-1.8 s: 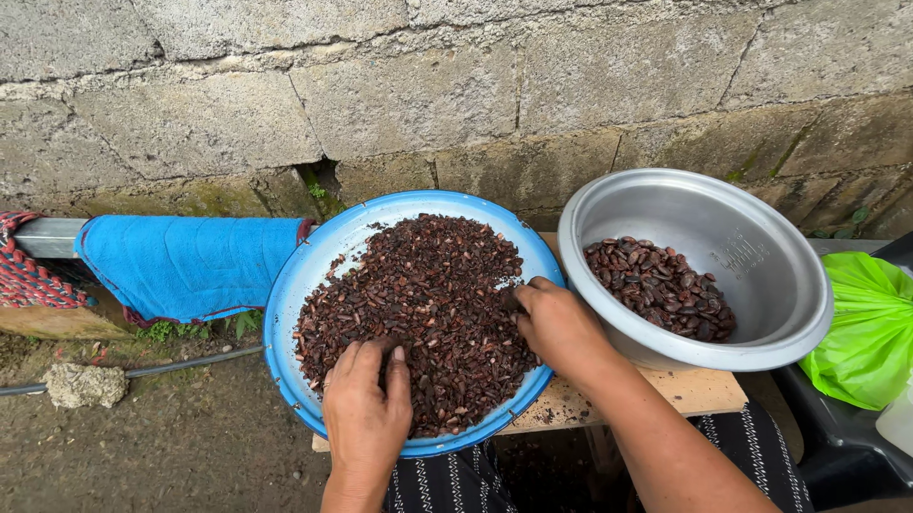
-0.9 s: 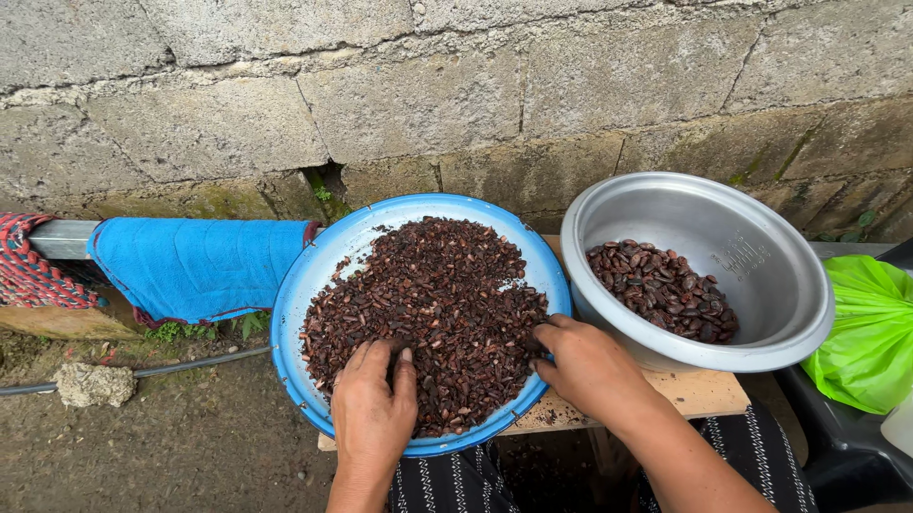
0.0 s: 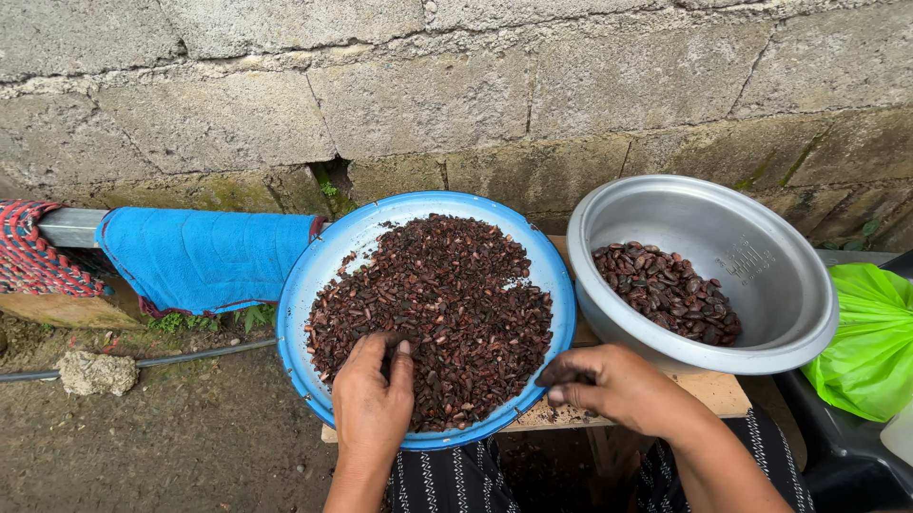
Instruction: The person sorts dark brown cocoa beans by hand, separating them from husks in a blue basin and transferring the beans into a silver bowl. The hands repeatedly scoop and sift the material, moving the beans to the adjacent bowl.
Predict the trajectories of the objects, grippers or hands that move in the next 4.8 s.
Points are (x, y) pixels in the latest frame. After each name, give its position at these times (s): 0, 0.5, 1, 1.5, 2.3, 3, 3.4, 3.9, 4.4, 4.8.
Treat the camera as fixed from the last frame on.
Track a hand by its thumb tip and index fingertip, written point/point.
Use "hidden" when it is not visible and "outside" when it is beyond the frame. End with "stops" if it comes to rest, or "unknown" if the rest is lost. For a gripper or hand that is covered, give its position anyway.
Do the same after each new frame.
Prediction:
left hand: (402, 345)/(397, 340) (370, 347)/(365, 331) stops
right hand: (552, 398)/(541, 386) (475, 385)/(468, 361) (458, 390)/(452, 359) (457, 377)/(453, 357) (451, 400)/(445, 374) (486, 359)/(485, 361) (536, 423)/(533, 419) (483, 391)/(482, 373) (469, 377)/(474, 357) (514, 423)/(518, 419)

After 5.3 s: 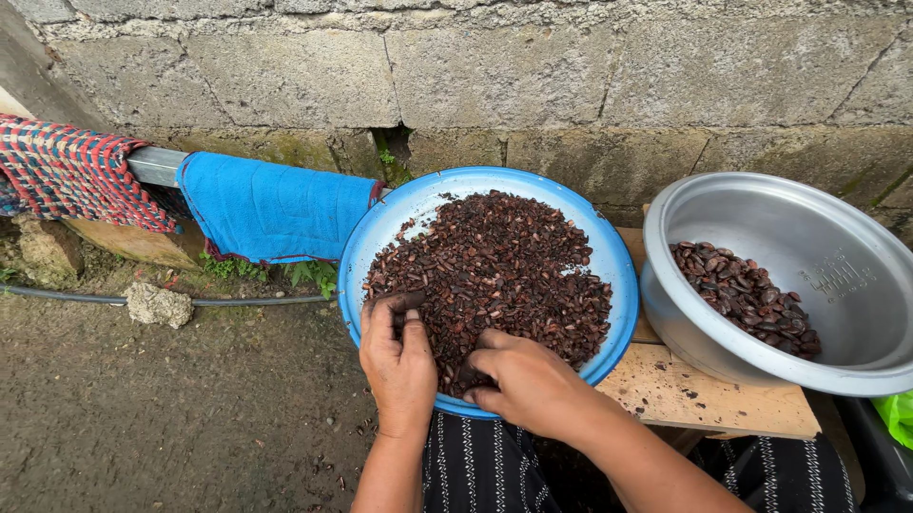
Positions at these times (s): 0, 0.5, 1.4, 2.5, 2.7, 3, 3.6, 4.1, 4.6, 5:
small bunch of dark cocoa husk bits: hidden hidden hidden (518, 292) (508, 301) (514, 296) (515, 289) (548, 297) (517, 292) (520, 293)
left hand: (410, 313)/(413, 300) (411, 316)/(415, 302) (426, 321)/(429, 307) (427, 320)/(429, 306) (426, 320)/(428, 307) stops
right hand: (472, 401)/(474, 376) (490, 386)/(491, 365) (572, 411)/(572, 394) (515, 305)/(518, 290) (513, 316)/(513, 291) (518, 314)/(515, 283) (515, 303)/(517, 293) (555, 260)/(536, 262) (509, 309)/(513, 292) (514, 311)/(519, 291)

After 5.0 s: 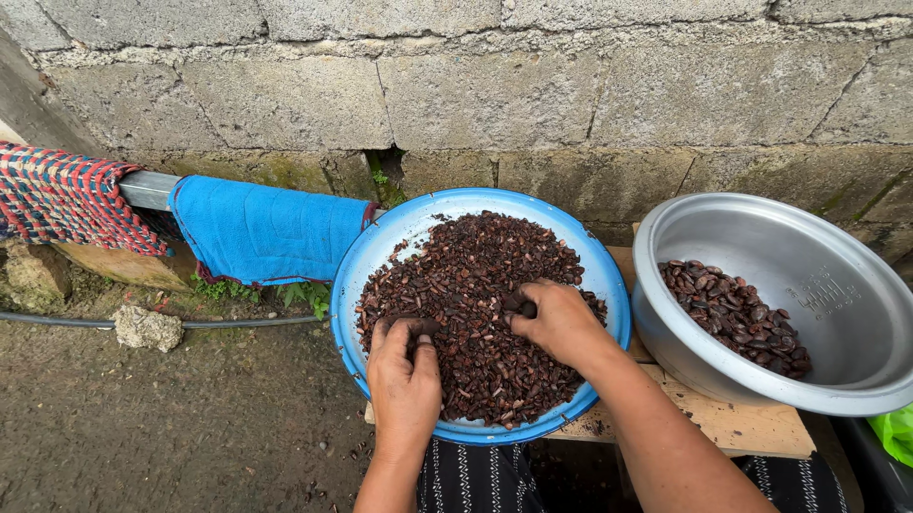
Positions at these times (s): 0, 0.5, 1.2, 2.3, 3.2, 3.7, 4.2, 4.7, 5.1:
small bunch of dark cocoa husk bits: (518, 308) (520, 301) (549, 322) (609, 422) hidden hidden hidden hidden hidden
left hand: (423, 343)/(427, 327) (426, 338)/(429, 324) (486, 353)/(481, 323) (476, 353)/(474, 322) (467, 355)/(466, 321) stops
right hand: (512, 325)/(516, 305) (511, 314)/(513, 310) (533, 295)/(533, 292) (589, 451)/(585, 445) (516, 314)/(521, 313) (537, 305)/(529, 301) (535, 295)/(533, 306) (529, 318)/(529, 319) (509, 326)/(511, 316)

